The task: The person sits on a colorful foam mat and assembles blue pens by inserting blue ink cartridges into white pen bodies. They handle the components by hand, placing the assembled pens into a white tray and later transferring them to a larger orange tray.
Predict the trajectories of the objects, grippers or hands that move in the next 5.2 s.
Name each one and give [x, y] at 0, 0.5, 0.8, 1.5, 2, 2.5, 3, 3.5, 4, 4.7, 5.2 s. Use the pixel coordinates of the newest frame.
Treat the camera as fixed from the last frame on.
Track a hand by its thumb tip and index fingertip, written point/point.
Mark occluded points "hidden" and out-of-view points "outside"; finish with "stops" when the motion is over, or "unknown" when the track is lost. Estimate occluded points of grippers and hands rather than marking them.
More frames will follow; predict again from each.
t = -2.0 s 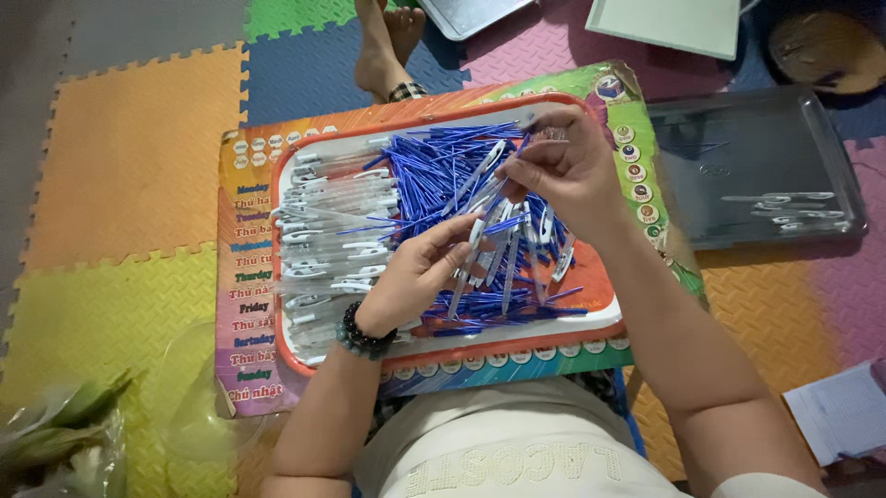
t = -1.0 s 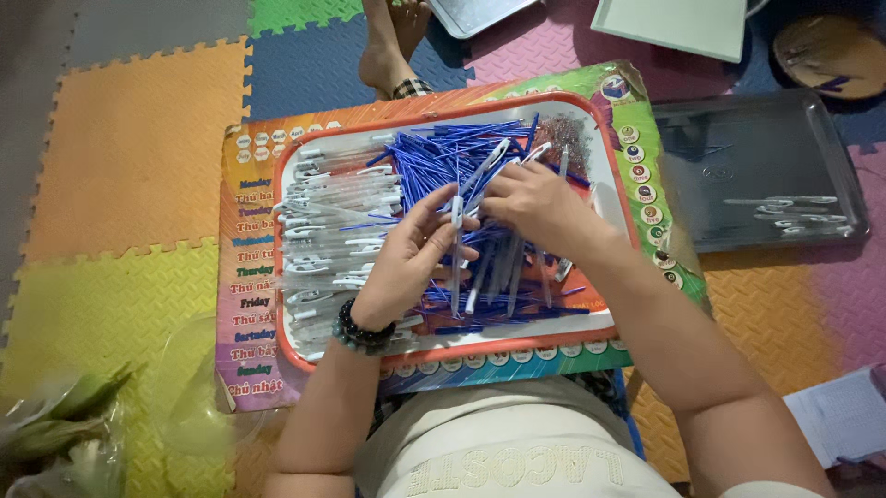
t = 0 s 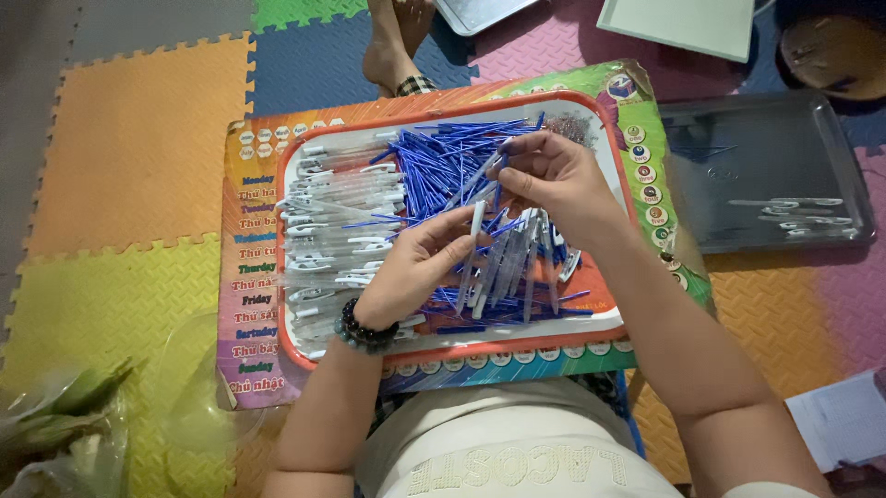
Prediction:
clear pen body with white clip: [471, 252] [474, 255] [475, 258] [471, 259] [472, 257] [472, 259] [471, 264] [469, 262] [469, 247] [171, 357] hidden
blue ink cartridge: [496, 177] [500, 178] [499, 183] [488, 206] [479, 240] [476, 247] [468, 273] [464, 276] [464, 264] hidden hidden
left hand: [471, 239]/[481, 205] [474, 243]/[485, 210] [474, 246]/[485, 212] [472, 245]/[487, 225] [472, 244]/[487, 225] [472, 245]/[485, 223] [474, 249]/[492, 228] [470, 243]/[488, 223] [470, 239]/[485, 218] [177, 372]/[171, 362] [162, 320]/[133, 310]
right hand: [501, 175]/[506, 148] [496, 176]/[512, 149] [504, 174]/[505, 160] [497, 194]/[495, 192] [490, 202]/[494, 206] [489, 201]/[497, 209] [493, 203]/[489, 204] [494, 197]/[489, 198] [497, 179]/[496, 171] [462, 213]/[466, 208] [445, 215]/[455, 221]

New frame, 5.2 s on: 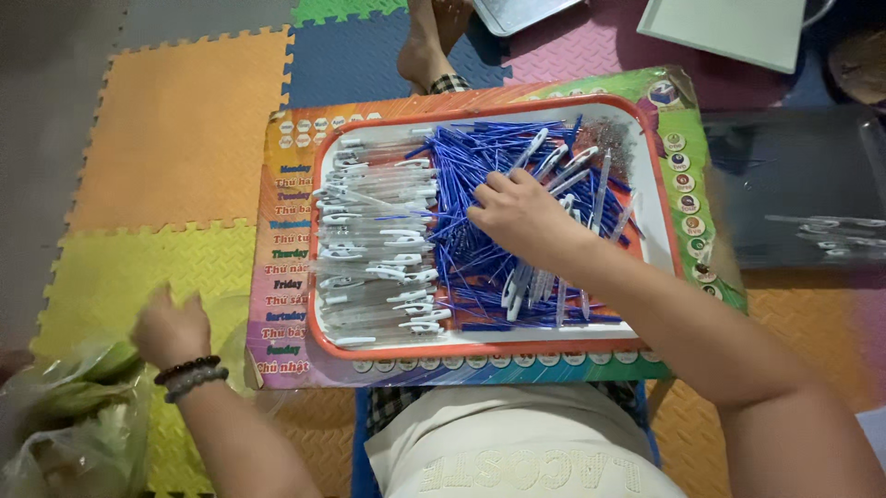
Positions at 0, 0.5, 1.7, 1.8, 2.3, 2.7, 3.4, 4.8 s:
clear pen body with white clip: hidden hidden [510, 218] [509, 218] [485, 201] [488, 209] [493, 214] [452, 178]
left hand: [197, 298]/[171, 287] [509, 166]/[510, 164] [505, 230]/[512, 207] [503, 231]/[511, 206] [486, 210]/[491, 187] [487, 220]/[495, 188] [487, 226]/[498, 194] [451, 187]/[448, 151]
right hand: [478, 213]/[488, 219] [567, 161]/[566, 141] [540, 178]/[553, 170] [536, 182]/[546, 172] [547, 229]/[553, 214] [605, 139]/[610, 127] [622, 130]/[621, 123] [478, 239]/[490, 238]

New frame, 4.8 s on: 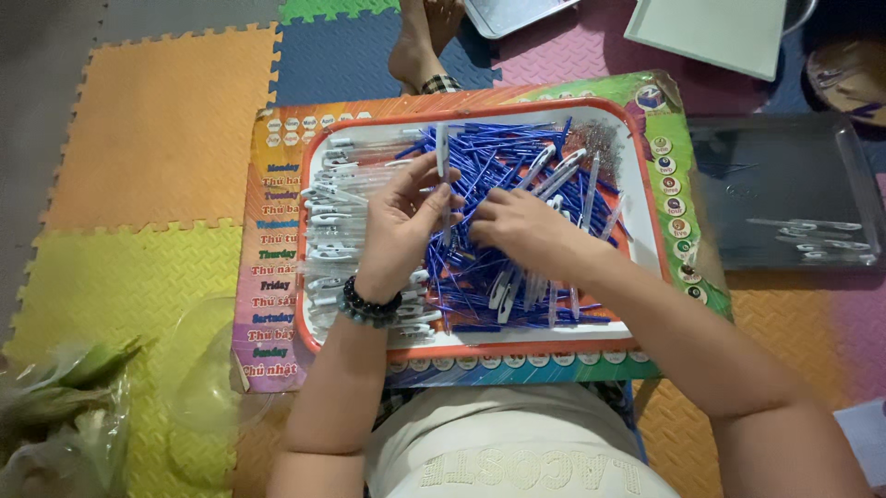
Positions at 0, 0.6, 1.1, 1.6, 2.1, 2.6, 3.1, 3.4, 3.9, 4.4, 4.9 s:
clear pen body with white clip: [444, 177] [494, 208] [506, 217] [507, 216] [507, 214] [507, 214] [228, 189] [151, 307] hidden hidden hidden
blue ink cartridge: hidden [525, 163] [548, 156] [534, 172] [512, 208] [507, 217] hidden hidden hidden hidden hidden
left hand: [444, 186]/[441, 149] [489, 225]/[500, 194] [499, 232]/[510, 201] [499, 232]/[508, 202] [498, 230]/[505, 204] [499, 233]/[508, 208] [256, 227]/[245, 197] [165, 326]/[154, 316] [175, 289]/[157, 277] [516, 273]/[508, 266] [482, 276]/[475, 265]
right hand: [470, 239]/[482, 238] [531, 183]/[533, 151] [551, 153]/[569, 133] [549, 159]/[551, 149] [536, 176]/[537, 173] [537, 178]/[536, 175] [517, 202]/[518, 197] [476, 233]/[465, 238] [462, 235]/[462, 242] [515, 206]/[517, 190] [546, 177]/[553, 161]

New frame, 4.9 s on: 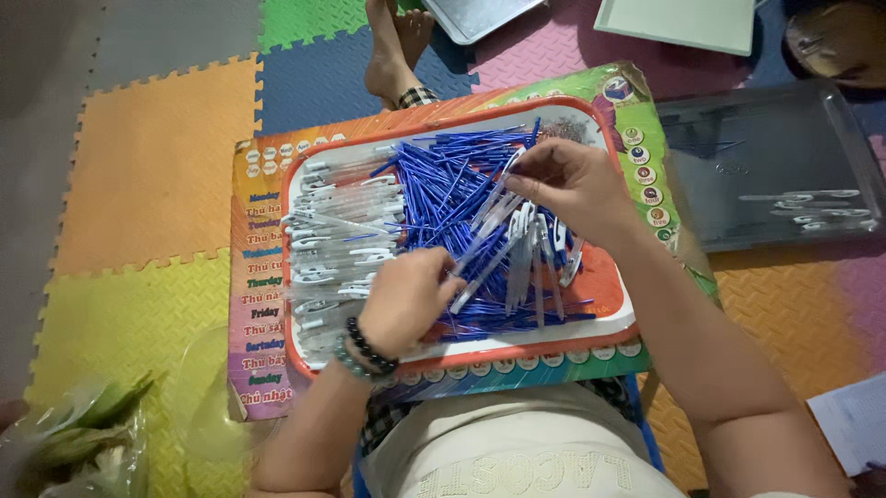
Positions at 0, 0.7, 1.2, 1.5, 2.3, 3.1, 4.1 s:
clear pen body with white clip: hidden [471, 244] [466, 251] [443, 241] [451, 252] [442, 237] [464, 255]
blue ink cartridge: hidden hidden hidden hidden [545, 152] hidden [496, 186]
left hand: [461, 285]/[453, 274] [486, 235]/[478, 210] [482, 237]/[476, 214] [443, 213]/[441, 194] [466, 239]/[464, 204] [447, 223]/[444, 186] [475, 248]/[479, 216]
right hand: [508, 182]/[513, 165] [490, 193]/[499, 185] [484, 208]/[488, 199] [508, 240]/[508, 223] [560, 146]/[565, 139] [462, 250]/[464, 248] [507, 181]/[509, 162]

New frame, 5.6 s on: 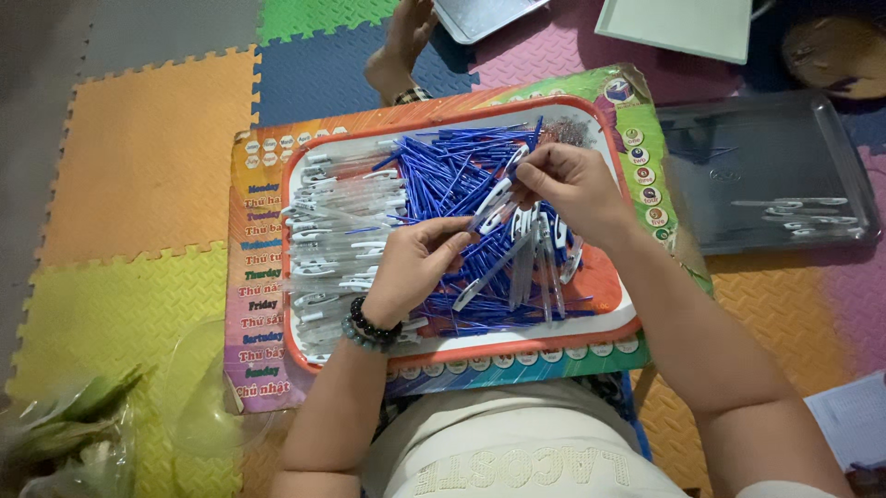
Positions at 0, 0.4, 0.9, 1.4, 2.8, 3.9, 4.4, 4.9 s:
clear pen body with white clip: [483, 216] [484, 215] [483, 207] [125, 260] hidden hidden hidden hidden
clear pen body with white clip: [487, 277] [487, 277] [487, 277] [487, 277] [489, 267] [476, 254] [468, 250] [446, 236]
blue ink cartridge: [489, 206] [484, 217] [480, 213] [128, 264] hidden hidden hidden hidden
left hand: [467, 236]/[473, 218] [468, 238]/[473, 221] [463, 234]/[469, 215] [165, 295]/[149, 280] [468, 303]/[458, 292] [487, 231]/[488, 206] [477, 230]/[482, 206] [435, 207]/[436, 174]
right hand: [520, 168]/[517, 173] [515, 175]/[511, 178] [517, 172]/[512, 169] [498, 215]/[499, 210] [503, 189]/[501, 170] [494, 202]/[504, 186] [491, 205]/[493, 193] [493, 236]/[504, 223]

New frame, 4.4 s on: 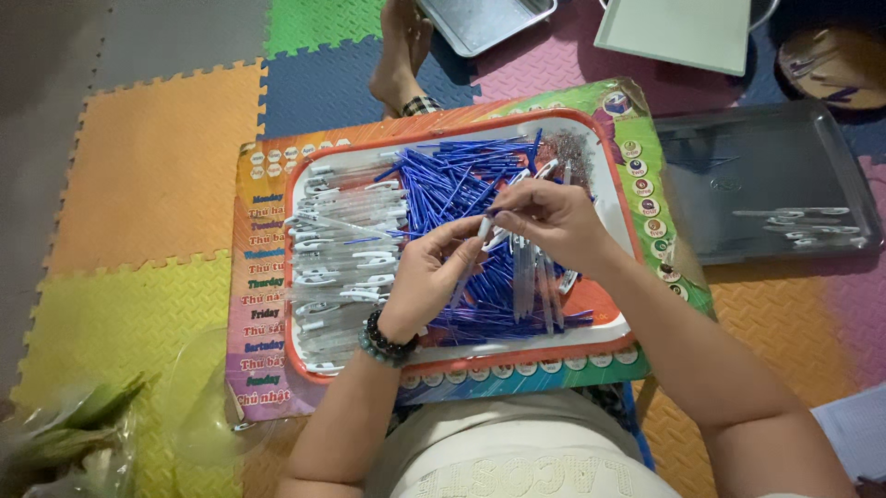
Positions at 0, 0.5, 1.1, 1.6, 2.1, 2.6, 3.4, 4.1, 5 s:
clear pen body with white clip: [471, 260] [449, 246] [438, 245] [442, 248] [454, 262] [464, 271] [462, 260] [474, 264] [473, 260]
left hand: [479, 240]/[485, 216] [438, 218]/[439, 184] [422, 211]/[428, 183] [431, 215]/[439, 188] [456, 229]/[468, 203] [474, 244]/[487, 215] [458, 232]/[467, 202] [481, 251]/[488, 222] [480, 247]/[492, 222]
right hand: [494, 215]/[495, 204] [496, 246]/[506, 232] [485, 257]/[500, 239] [524, 179]/[520, 178] [536, 172]/[534, 168] [520, 193]/[508, 181] [545, 229]/[528, 197] [522, 187]/[519, 156] [516, 198]/[517, 189]

